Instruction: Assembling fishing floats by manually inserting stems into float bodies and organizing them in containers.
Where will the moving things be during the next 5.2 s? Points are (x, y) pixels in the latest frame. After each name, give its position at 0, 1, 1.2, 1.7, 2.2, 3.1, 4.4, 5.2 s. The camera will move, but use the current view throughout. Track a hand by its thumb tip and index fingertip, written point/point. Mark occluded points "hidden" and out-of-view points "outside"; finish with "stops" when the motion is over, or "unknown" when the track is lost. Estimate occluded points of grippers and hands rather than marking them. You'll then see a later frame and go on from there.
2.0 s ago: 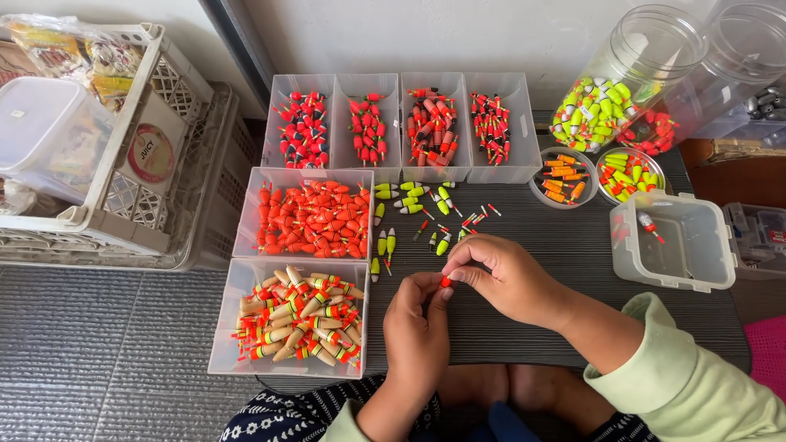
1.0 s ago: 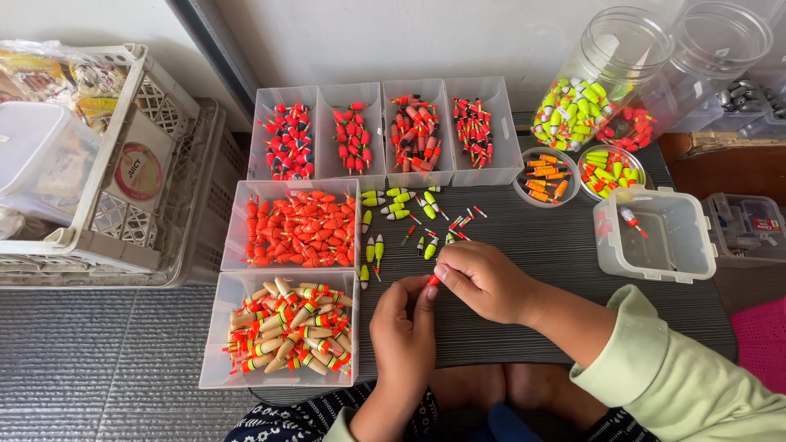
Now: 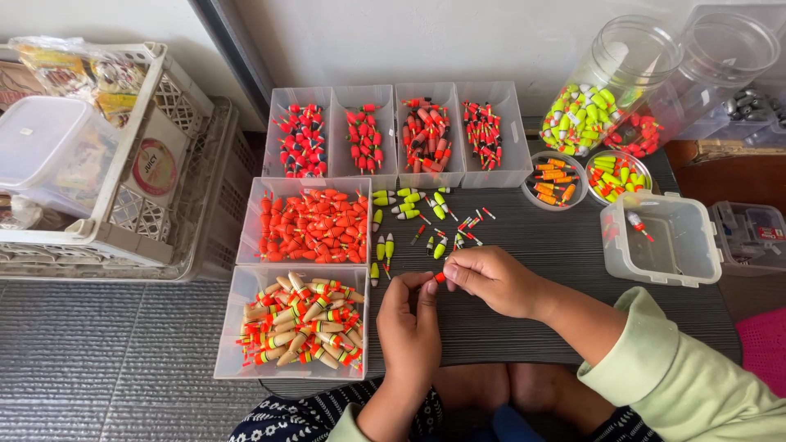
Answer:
yellow and white float body: (440, 249) (429, 246) (422, 281) (426, 281) (432, 279) (425, 280) (427, 276) hidden
left hand: (428, 284)/(432, 281) (431, 284)/(419, 265) (424, 284)/(421, 284) (432, 285)/(428, 281) (432, 287)/(432, 275) (415, 286)/(424, 277) (419, 284)/(415, 268) (506, 405)/(501, 393)
right hand: (447, 269)/(456, 291) (438, 250)/(435, 241) (434, 274)/(427, 267) (447, 238)/(445, 232) (444, 235)/(448, 233) (438, 272)/(435, 271) (437, 266)/(445, 273) (449, 234)/(450, 238)

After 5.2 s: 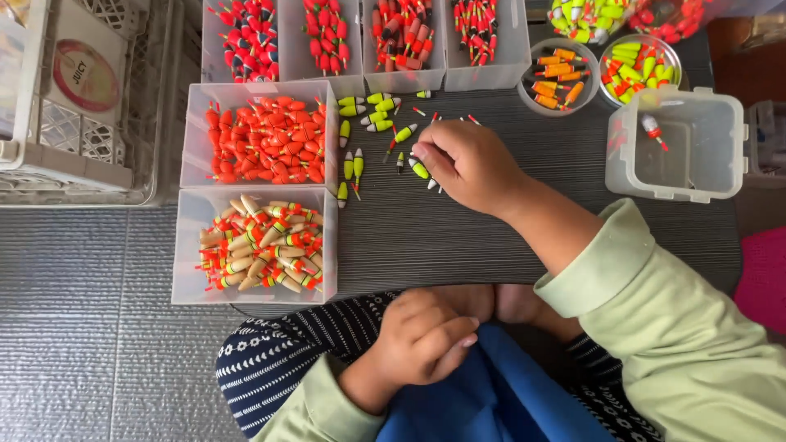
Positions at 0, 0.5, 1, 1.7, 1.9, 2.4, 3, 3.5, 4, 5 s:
yellow and white float body: hidden hidden hidden (406, 199) (400, 198) (399, 194) (407, 188) (411, 191) outside hidden
thin red and white float stem: hidden (430, 148) (429, 111) (421, 196) (411, 197) hidden hidden hidden hidden hidden
left hand: (472, 327)/(468, 316) (471, 359)/(473, 357) unknown
right hand: (420, 146)/(422, 151) (436, 140)/(439, 144) (447, 116)/(445, 112) (431, 191)/(425, 192) (416, 201)/(414, 198) (413, 197)/(411, 191) (416, 184)/(415, 183) (417, 186)/(418, 177) outside (458, 157)/(454, 150)

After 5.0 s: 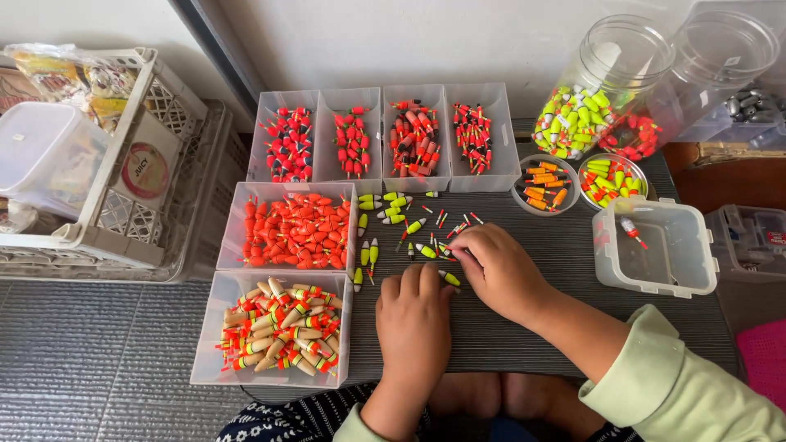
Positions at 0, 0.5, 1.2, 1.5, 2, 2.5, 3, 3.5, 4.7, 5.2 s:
yellow and white float body: (450, 279) (437, 273) (438, 279) (439, 280) (430, 276) (433, 281) (433, 282) (451, 262) hidden hidden
thin red and white float stem: hidden (455, 249) (451, 270) (449, 271) hidden hidden hidden hidden hidden hidden
left hand: (448, 288)/(435, 277) (433, 284)/(430, 278) (426, 286)/(438, 281) (428, 287)/(439, 284) (427, 288)/(425, 282) (424, 289)/(424, 284) (425, 287)/(428, 283) (437, 292)/(420, 269) (420, 235)/(412, 213) (430, 244)/(422, 234)
right hand: (458, 252)/(454, 247) (464, 252)/(453, 243) (461, 270)/(460, 267) (452, 273)/(452, 271) (447, 273)/(443, 270) (443, 279)/(447, 285) (443, 278)/(446, 283) (473, 255)/(470, 256) (441, 215)/(449, 212) (460, 230)/(452, 217)

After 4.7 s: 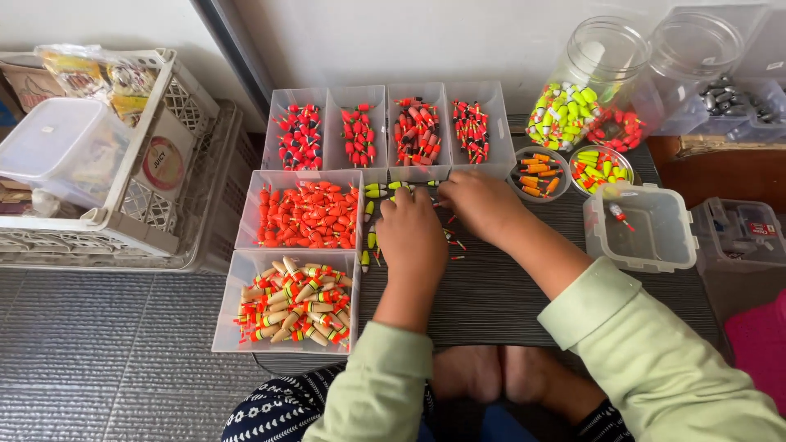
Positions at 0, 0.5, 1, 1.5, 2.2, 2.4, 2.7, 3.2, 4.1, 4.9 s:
yellow and white float body: hidden hidden (431, 259) (432, 260) (446, 265) (448, 266) (448, 268) (447, 271) (491, 198) hidden
thin red and white float stem: hidden (441, 198) (445, 259) (444, 260) hidden hidden hidden hidden hidden hidden
left hand: (424, 222)/(417, 201) (436, 225)/(428, 216) (423, 259)/(423, 252) (427, 262)/(427, 254) (448, 273)/(440, 268) (450, 270)/(444, 265) (447, 269)/(454, 276) (453, 275)/(447, 273) (451, 270)/(445, 253) (437, 269)/(445, 270)
right hand: (445, 203)/(451, 201) (463, 215)/(455, 202) (453, 264)/(449, 258) (452, 266)/(447, 258) (456, 256)/(458, 264) (456, 258)/(459, 263) (457, 264)/(460, 267) (454, 262)/(462, 271) (519, 191)/(512, 187) (408, 208)/(397, 200)

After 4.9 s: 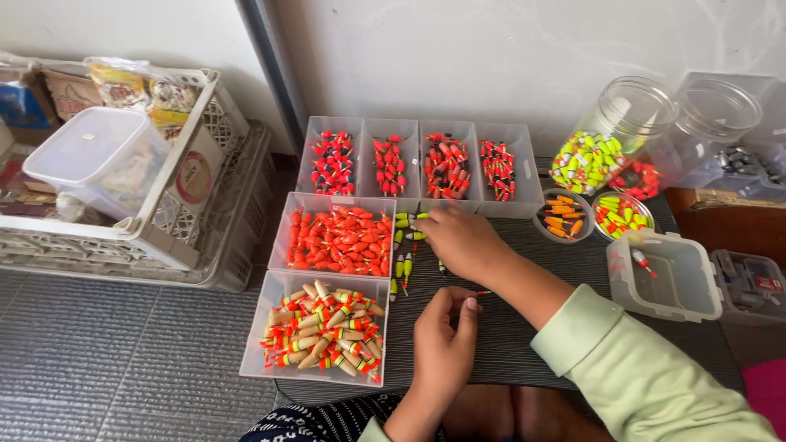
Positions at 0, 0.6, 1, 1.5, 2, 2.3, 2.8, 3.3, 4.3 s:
yellow and white float body: hidden (454, 290) (452, 289) (450, 288) (457, 293) (472, 298) (464, 293) stops
left hand: (469, 301)/(476, 303) (457, 295)/(456, 299) (456, 297)/(444, 292) (442, 294)/(453, 284) (446, 296)/(460, 289) (460, 300)/(474, 293) (461, 302)/(457, 294) stops
right hand: (434, 237)/(422, 228) (466, 289)/(454, 269) (440, 236)/(441, 238) (469, 288)/(465, 274) (478, 295)/(485, 279) (485, 299)/(492, 291) (474, 281)/(482, 302) (474, 279)/(484, 300) (470, 283)/(478, 298)

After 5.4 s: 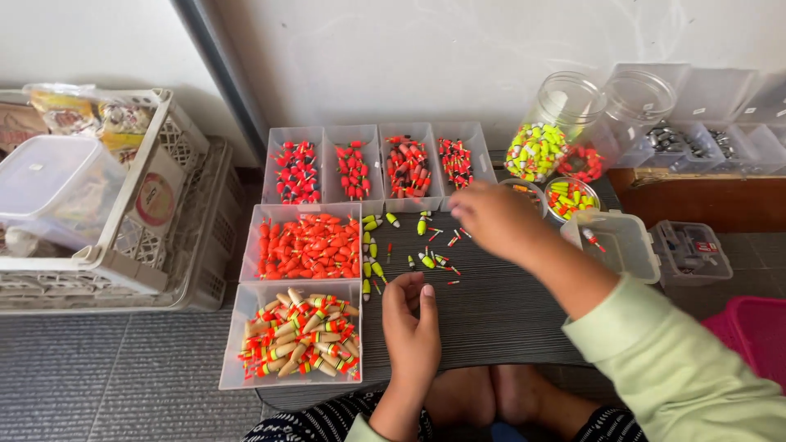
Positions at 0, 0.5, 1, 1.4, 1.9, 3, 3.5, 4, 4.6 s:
yellow and white float body: (421, 226) (421, 254) (417, 270) (415, 282) (420, 284) (431, 284) stops
right hand: (460, 208)/(453, 204) (426, 261)/(422, 255) (430, 292)/(436, 286) (435, 248)/(427, 251) (446, 246)/(443, 248) (445, 283)/(451, 274) (438, 275)/(443, 284) (441, 269)/(445, 280) (438, 276)/(442, 283)

